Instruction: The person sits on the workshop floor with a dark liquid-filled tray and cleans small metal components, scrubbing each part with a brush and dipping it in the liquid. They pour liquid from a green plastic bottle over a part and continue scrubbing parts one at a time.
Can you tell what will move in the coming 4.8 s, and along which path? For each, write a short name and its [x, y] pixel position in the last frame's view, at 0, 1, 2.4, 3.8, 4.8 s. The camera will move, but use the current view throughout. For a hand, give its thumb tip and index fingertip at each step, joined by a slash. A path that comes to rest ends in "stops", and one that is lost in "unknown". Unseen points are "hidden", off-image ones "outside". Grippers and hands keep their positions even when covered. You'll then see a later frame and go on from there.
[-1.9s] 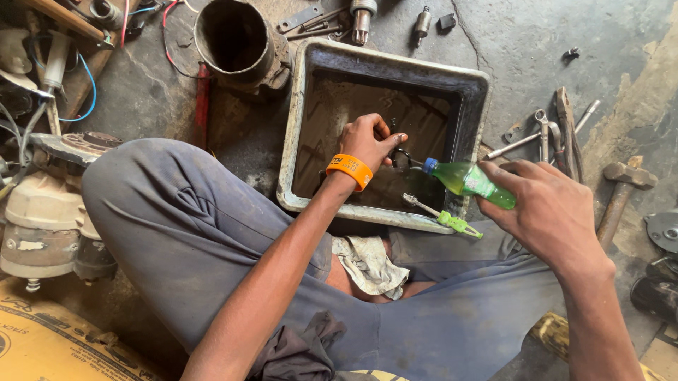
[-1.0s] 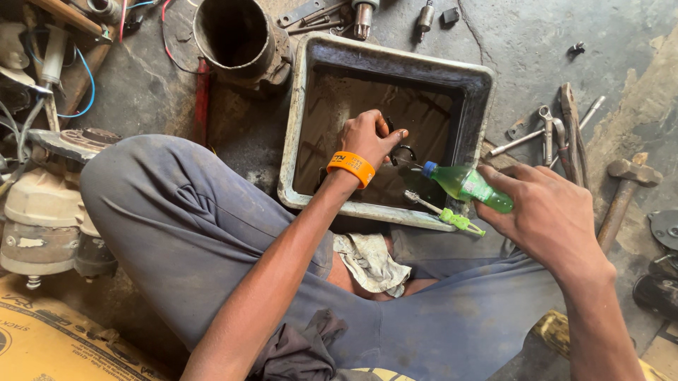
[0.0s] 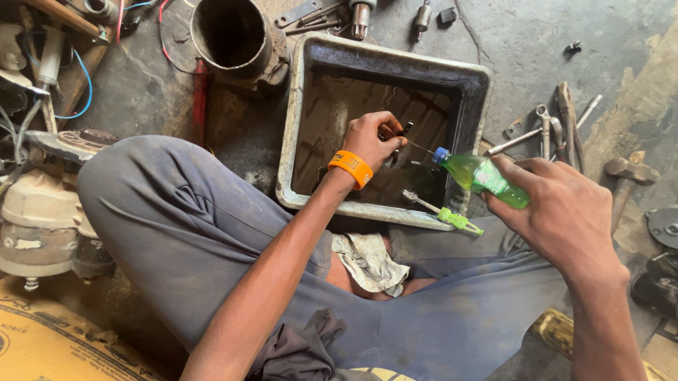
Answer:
green plastic bottle with blue cap: [480, 177] [481, 176] [475, 173] [554, 121] [549, 122]
small black forked lever: [400, 142] [402, 141] [404, 140] [365, 85] hidden
left hand: [404, 141]/[398, 133] [401, 138]/[408, 131] [405, 142]/[404, 133] [360, 97]/[351, 81] outside
right hand: [492, 200]/[496, 157] [489, 198]/[495, 156] [487, 197]/[492, 158] [518, 127]/[539, 112] [519, 133]/[529, 124]

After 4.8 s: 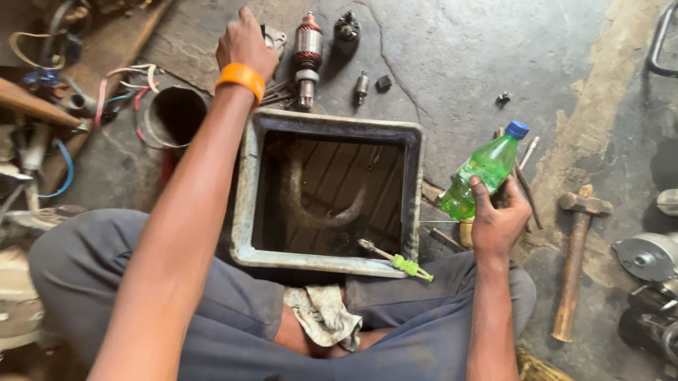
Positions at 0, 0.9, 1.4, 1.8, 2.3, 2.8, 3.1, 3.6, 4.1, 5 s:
green plastic bottle with blue cap: [483, 171] [481, 135] [474, 141] stops
green-handled toothbrush: [396, 260] [396, 260] [396, 260] [392, 259] [390, 254] [370, 208] [380, 211] [369, 204] [362, 198] [366, 196]
small metal solenoid plunger: [361, 87] [361, 87] [361, 87] [357, 118] [352, 150] [349, 175] stops
left hand: [268, 39]/[243, 12] [323, 200]/[314, 180] [339, 130]/[345, 120] [370, 81]/[365, 80] [325, 139]/[326, 118] [343, 176]/[342, 170] [348, 175]/[346, 171] [346, 181]/[345, 176] [345, 176]/[349, 171] [348, 181]/[347, 174]
right hand: [474, 178]/[484, 170] [472, 138]/[505, 126] [411, 256]/[414, 235] [389, 269]/[387, 248] [391, 258]/[394, 238] [384, 213]/[382, 186] [389, 215]/[391, 200] [377, 203]/[375, 181] [377, 206]/[375, 189] [380, 202]/[376, 191]

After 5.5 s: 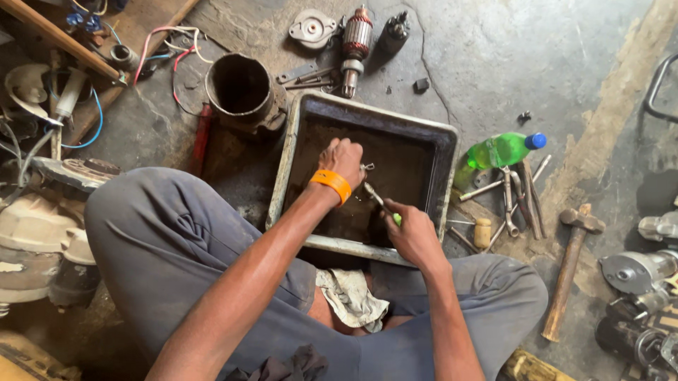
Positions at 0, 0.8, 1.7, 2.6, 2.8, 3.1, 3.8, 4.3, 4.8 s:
green-handled toothbrush: [389, 211] [388, 189] [383, 193] [381, 193] [380, 194] [380, 197] [378, 193] [383, 186] [390, 193]
right hand: [387, 213]/[386, 199] [388, 201]/[387, 179] [383, 201]/[383, 187] [382, 201]/[380, 188] [381, 198]/[380, 186] [379, 201]/[381, 189] [377, 198]/[377, 189] [381, 191]/[382, 187] [387, 193]/[389, 182]

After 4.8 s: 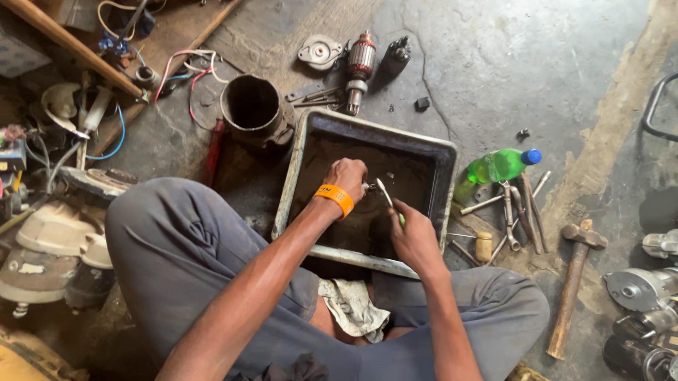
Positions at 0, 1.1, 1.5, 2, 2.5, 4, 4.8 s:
right hand: [392, 208]/[393, 197] [394, 227]/[393, 208] [385, 214]/[380, 192] [387, 217]/[383, 194] [391, 215]/[389, 195] [395, 216]/[392, 205] [399, 210]/[397, 195]

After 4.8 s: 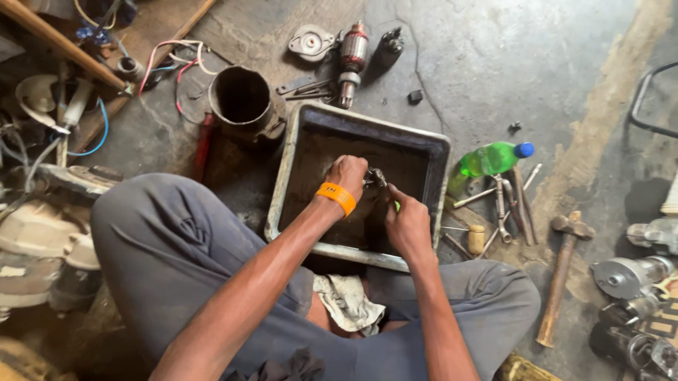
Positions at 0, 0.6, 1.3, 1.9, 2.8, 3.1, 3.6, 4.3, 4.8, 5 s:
green-handled toothbrush: [393, 199] [392, 211] [381, 204] [389, 210] [395, 207] [397, 213] [386, 205] [396, 218] [379, 213] [377, 210]
right hand: [392, 203]/[390, 188] [392, 215]/[389, 197] [386, 214]/[380, 202] [391, 217]/[385, 200] [395, 208]/[393, 192] [398, 216]/[394, 205] [389, 213]/[386, 199] [398, 223]/[392, 206] [377, 215]/[373, 202] [376, 214]/[374, 203]

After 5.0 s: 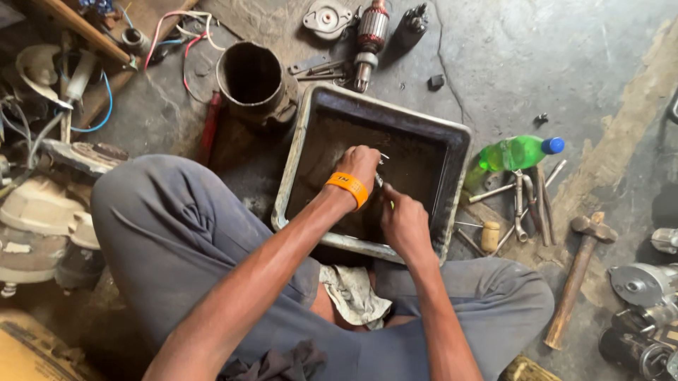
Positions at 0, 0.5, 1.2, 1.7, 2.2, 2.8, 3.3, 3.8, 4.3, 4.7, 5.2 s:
green-handled toothbrush: [389, 198] [391, 198] [391, 196] [396, 201] [412, 203] [395, 187] [396, 186] [373, 204] [374, 207] [394, 207] [389, 208]
small metal solenoid plunger: [380, 158] [378, 158] hidden hidden [379, 173] [377, 162] [378, 166] [371, 170] [363, 173] [357, 176] [355, 178]
left hand: [367, 165]/[370, 165] [364, 166]/[367, 164] [365, 161]/[368, 157] [369, 165]/[374, 163] [368, 162]/[372, 160] [364, 156]/[367, 156] [367, 160]/[369, 162] [345, 177]/[348, 174] [344, 177]/[348, 177] [345, 181]/[349, 174] [342, 171]/[346, 172]
right hand: [388, 202]/[386, 191] [388, 200]/[387, 188] [390, 205]/[390, 189] [396, 205]/[396, 193] [411, 207]/[410, 195] [393, 193]/[391, 177] [394, 191]/[394, 177] [372, 205]/[369, 187] [374, 212]/[371, 194] [393, 213]/[389, 201] [386, 210]/[386, 197]

